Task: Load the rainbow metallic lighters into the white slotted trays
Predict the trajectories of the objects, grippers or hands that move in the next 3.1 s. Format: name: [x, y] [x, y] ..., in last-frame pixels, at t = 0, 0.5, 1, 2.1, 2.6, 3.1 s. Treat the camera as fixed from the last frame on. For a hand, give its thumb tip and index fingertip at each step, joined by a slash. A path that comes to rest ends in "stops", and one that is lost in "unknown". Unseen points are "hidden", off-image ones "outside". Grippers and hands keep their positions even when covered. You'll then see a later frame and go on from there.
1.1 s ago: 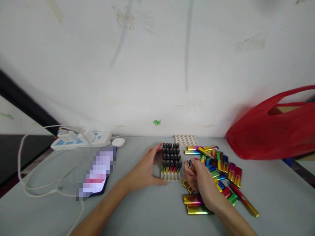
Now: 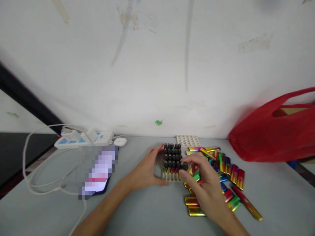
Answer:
rainbow metallic lighter: [185, 168] [172, 180] [169, 178] [166, 174] stops
right hand: [183, 170]/[182, 165] [170, 185]/[167, 179] [169, 185]/[166, 176] [183, 166]/[181, 162] [199, 159]/[200, 161] [187, 162]/[194, 169]

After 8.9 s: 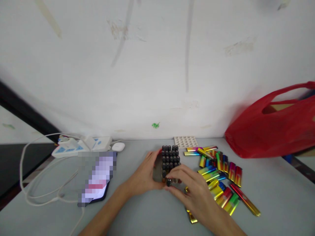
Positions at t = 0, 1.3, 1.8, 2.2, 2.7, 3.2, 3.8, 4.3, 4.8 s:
blue and gold metallic lighter: [191, 153] [191, 153] [191, 153] [182, 158] [183, 162] [183, 160] [191, 163] [190, 156] [190, 156]
right hand: [166, 188]/[165, 181] [169, 181]/[166, 175] [190, 161]/[186, 154] [189, 165]/[181, 157] [187, 165]/[182, 160] [190, 164]/[181, 158] [186, 156]/[184, 154] [187, 152]/[191, 162] [191, 151]/[189, 157]

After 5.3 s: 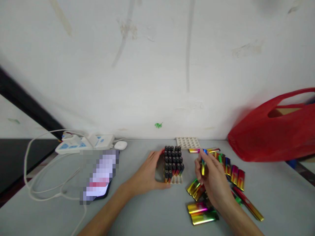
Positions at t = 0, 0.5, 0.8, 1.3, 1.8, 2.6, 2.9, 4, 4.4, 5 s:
blue and gold metallic lighter: [203, 164] [201, 161] [201, 161] [202, 162] [198, 166] [194, 170] [196, 169] [195, 169] [198, 164] [179, 175]
right hand: [199, 150]/[199, 161] [203, 149]/[196, 167] [202, 149]/[197, 169] [202, 150]/[200, 170] [195, 153]/[198, 175] [189, 158]/[194, 179] [191, 159]/[196, 177] [190, 158]/[195, 177] [200, 154]/[191, 158] [176, 179]/[177, 173]

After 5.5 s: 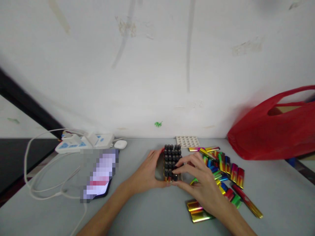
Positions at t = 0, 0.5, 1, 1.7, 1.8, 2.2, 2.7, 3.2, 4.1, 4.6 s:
green and gold metallic lighter: [207, 154] [207, 154] [207, 154] [207, 154] [207, 154] [207, 154] [207, 154] [207, 154] [201, 153] [197, 151]
right hand: [174, 180]/[174, 176] [175, 174]/[175, 169] [175, 174]/[174, 169] [174, 175]/[173, 169] [174, 174]/[173, 168] [173, 176]/[173, 170] [174, 175]/[174, 166] [203, 154]/[203, 151] [206, 156]/[207, 157] [196, 148]/[195, 152]

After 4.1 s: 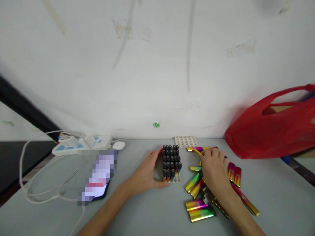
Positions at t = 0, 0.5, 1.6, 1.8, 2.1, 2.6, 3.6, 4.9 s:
green and gold metallic lighter: [199, 153] [193, 151] [194, 162] [193, 164] [192, 164] [192, 164] [193, 160] [177, 174]
right hand: [203, 155]/[204, 157] [194, 148]/[193, 152] [192, 152]/[196, 173] [190, 155]/[194, 175] [188, 157]/[194, 174] [189, 155]/[194, 174] [193, 151]/[188, 159] [175, 177]/[174, 171]

